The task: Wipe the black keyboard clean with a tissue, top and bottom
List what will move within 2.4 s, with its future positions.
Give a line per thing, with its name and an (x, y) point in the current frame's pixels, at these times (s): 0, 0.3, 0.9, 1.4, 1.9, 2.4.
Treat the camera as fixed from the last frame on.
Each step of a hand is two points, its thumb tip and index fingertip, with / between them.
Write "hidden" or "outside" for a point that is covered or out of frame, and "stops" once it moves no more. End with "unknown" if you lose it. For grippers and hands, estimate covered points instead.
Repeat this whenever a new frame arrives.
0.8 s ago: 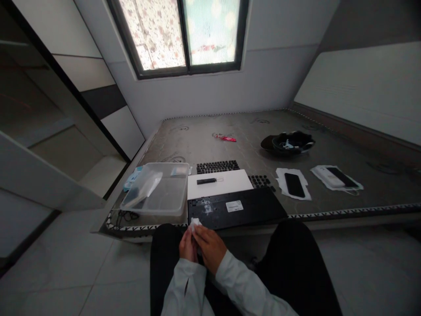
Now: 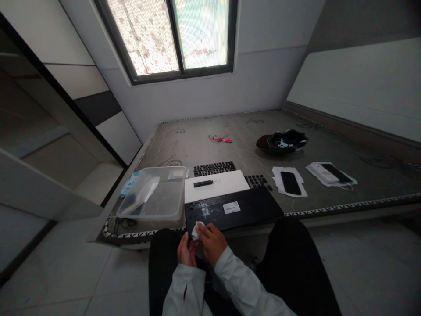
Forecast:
crumpled white tissue: (197, 230) (227, 217) (272, 208) (245, 211) (205, 227) (263, 205)
right hand: (203, 240)/(195, 228) (234, 226)/(225, 215) (275, 210)/(273, 205) (246, 217)/(242, 209) (211, 234)/(203, 225) (264, 206)/(261, 202)

